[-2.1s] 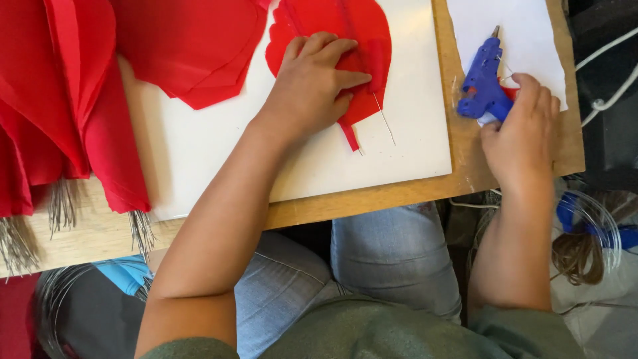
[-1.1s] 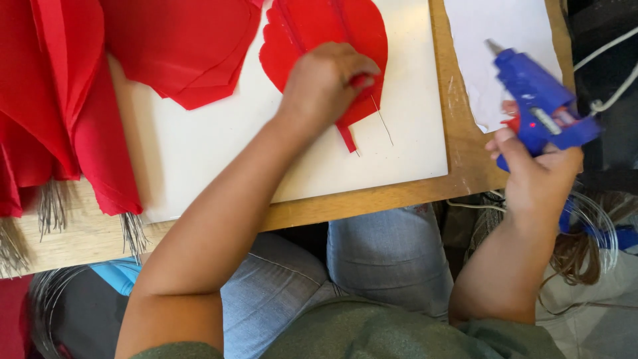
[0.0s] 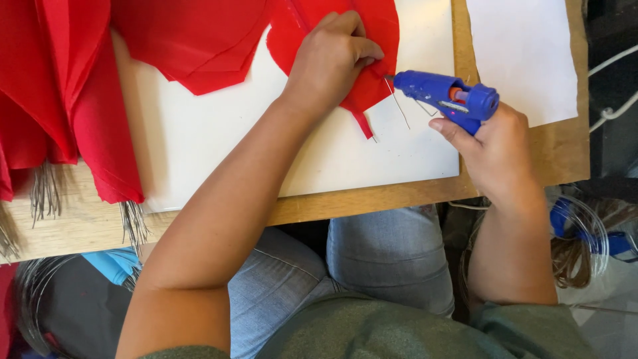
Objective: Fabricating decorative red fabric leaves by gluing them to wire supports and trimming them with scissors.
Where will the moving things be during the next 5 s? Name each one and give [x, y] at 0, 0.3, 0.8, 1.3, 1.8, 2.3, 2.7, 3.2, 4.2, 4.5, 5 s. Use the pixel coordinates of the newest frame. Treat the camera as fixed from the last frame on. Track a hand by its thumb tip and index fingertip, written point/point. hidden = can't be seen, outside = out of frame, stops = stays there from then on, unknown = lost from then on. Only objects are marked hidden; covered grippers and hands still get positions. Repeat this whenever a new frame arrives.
blue hot glue gun: [451, 98] [448, 98] [454, 96] [457, 102] [460, 105] [447, 115] [532, 75] [509, 85] stops
red fabric leaf with wire supports: [341, 42] [343, 42] [342, 43] [341, 44] [342, 43] [342, 40] [339, 35] [335, 28] [335, 31] [335, 31] [342, 37]
left hand: [364, 55]/[380, 51] [364, 54]/[381, 51] [364, 54]/[380, 51] [363, 53]/[380, 52] [364, 54]/[380, 51] [366, 53]/[382, 50] [354, 49]/[381, 1] [363, 66]/[376, 58] [365, 65]/[387, 51] [363, 67]/[383, 38] [368, 63]/[366, 4]
right hand: [436, 122]/[454, 100] [433, 123]/[450, 108] [440, 120]/[456, 106] [441, 128]/[464, 121] [445, 131]/[466, 124] [443, 148]/[459, 123] [528, 114]/[548, 79] [412, 113]/[431, 101] [433, 96]/[401, 81] [418, 98]/[383, 73] [444, 108]/[414, 61]

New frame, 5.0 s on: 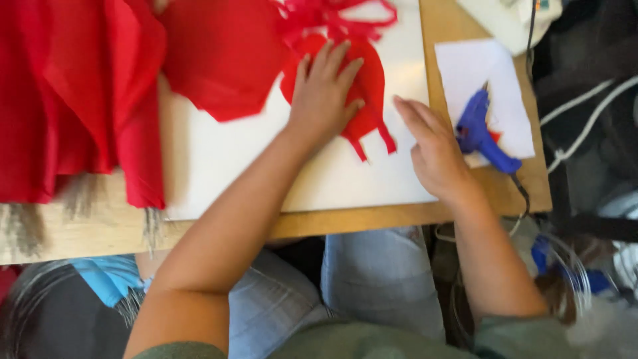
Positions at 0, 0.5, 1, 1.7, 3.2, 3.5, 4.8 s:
red fabric leaf with wire supports: [341, 85] [345, 89] [347, 96] [371, 94] [355, 93] [350, 105] [343, 107]
left hand: [361, 105]/[360, 62] [364, 110]/[363, 68] [375, 125]/[365, 69] [399, 136]/[399, 72] [398, 145]/[385, 73] [386, 166]/[375, 78] [337, 73]/[352, 58]
right hand: [422, 140]/[396, 103] [346, 197]/[370, 121] [345, 214]/[376, 145] outside unknown

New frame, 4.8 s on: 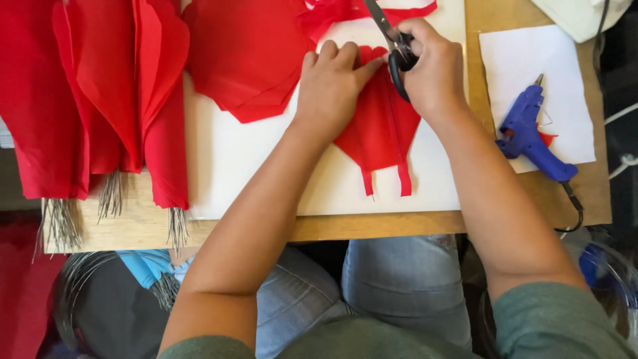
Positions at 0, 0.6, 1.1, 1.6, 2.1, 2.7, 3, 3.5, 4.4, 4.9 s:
red fabric leaf with wire supports: [369, 108] [362, 109] [361, 109] [357, 103] [354, 101] [356, 102] [356, 102] [353, 101] [353, 100] [370, 90]
black-handled scissors: [395, 42] [393, 47] [395, 47] [396, 45] [393, 46] [395, 48] [396, 49] [395, 50] [395, 48] [460, 56]
left hand: [364, 71]/[381, 54] [327, 51]/[331, 40] [336, 85]/[329, 56] [329, 76]/[324, 69] [305, 67]/[326, 57] [326, 70]/[325, 65] [327, 74]/[325, 80] [308, 71]/[314, 72] [306, 71]/[309, 68] [314, 60]/[315, 48]
right hand: [387, 58]/[391, 35] [394, 60]/[393, 41] [390, 61]/[393, 39] [390, 64]/[396, 36] [396, 65]/[396, 38] [396, 67]/[395, 39] [397, 66]/[395, 43] [395, 67]/[393, 44] [397, 68]/[394, 45] [420, 50]/[427, 41]

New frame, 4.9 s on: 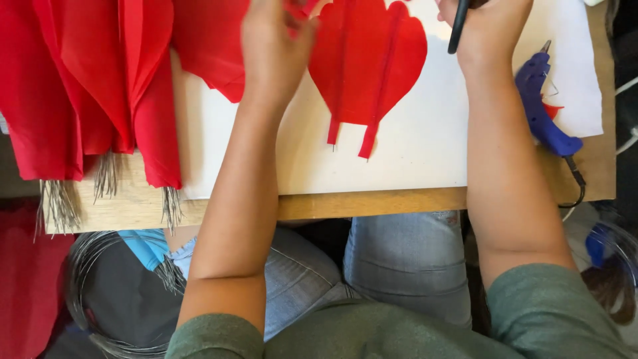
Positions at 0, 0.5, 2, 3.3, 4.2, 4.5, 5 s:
red fabric leaf with wire supports: [366, 60] [369, 56] [377, 105] [397, 160] [401, 225] stops
black-handled scissors: [461, 18] [478, 79] [546, 29] [542, 227] [525, 293] [527, 288] [534, 294]
left hand: [306, 28]/[306, 13] [363, 108]/[383, 102] [254, 132]/outside [418, 148]/[410, 148] [435, 231]/[439, 215] [432, 221]/[433, 207] [432, 229]/[436, 215]
right hand: [418, 13]/[426, 2] [440, 76]/[453, 59] [463, 35]/outside [542, 273]/[503, 229] [535, 328]/[486, 292] [540, 329]/[489, 292] [556, 334]/[494, 300]

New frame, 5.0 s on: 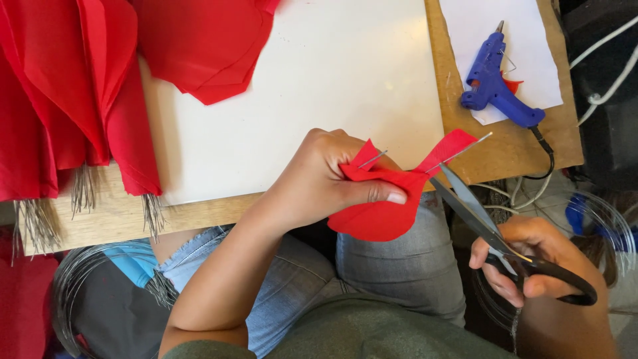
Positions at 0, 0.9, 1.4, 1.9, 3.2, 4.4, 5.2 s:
red fabric leaf with wire supports: [379, 204] [378, 197] [383, 207] [385, 205] [379, 198] [377, 199] [388, 187]
black-handled scissors: [506, 252] [509, 252] [515, 257] [511, 257] [514, 246] [463, 214] [447, 228]
left hand: [403, 200]/[406, 186] [401, 193]/[398, 187] [406, 217]/[397, 210] [405, 221]/[376, 210] [396, 208]/[383, 204] [398, 173]/[405, 157] [398, 166]/[389, 162]
right hand: [527, 284]/[473, 265] [531, 283]/[475, 269] [537, 293]/[485, 272] [535, 294]/[482, 273] [520, 283]/[493, 259] [487, 264]/[441, 225] [447, 267]/[422, 241]

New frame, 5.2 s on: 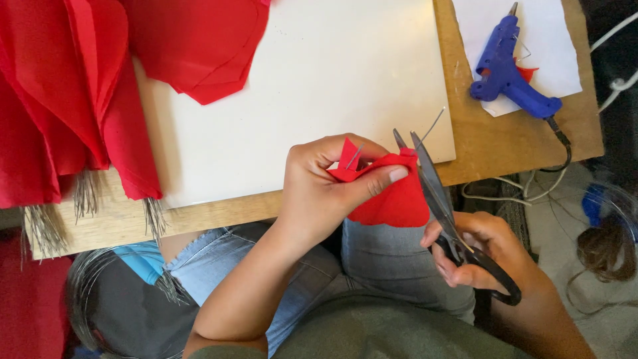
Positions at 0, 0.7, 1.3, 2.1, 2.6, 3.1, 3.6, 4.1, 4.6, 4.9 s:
red fabric leaf with wire supports: [389, 194] [387, 189] [385, 191] [382, 227] [369, 264] [352, 262] [348, 265] [351, 267] [352, 265] [350, 255]
black-handled scissors: [454, 234] [446, 231] [437, 228] [495, 198] [503, 203] [489, 201] [481, 214] [492, 215] [494, 206] [508, 197]
left hand: [400, 172]/[390, 167] [402, 165]/[384, 172] [400, 162]/[390, 169] [406, 208]/[404, 183] [413, 215]/[415, 154] [385, 223]/[394, 210] [384, 220]/[389, 206] [396, 224]/[397, 219] [399, 220]/[392, 231] [389, 213]/[397, 200]
right hand: [452, 277]/[427, 246] [439, 266]/[424, 243] [424, 261]/[419, 241] [461, 236]/[464, 195] [427, 229]/[462, 187] [441, 229]/[490, 176] [461, 216]/[496, 195] [486, 211]/[503, 196] [504, 205]/[507, 190] [492, 215]/[519, 206]

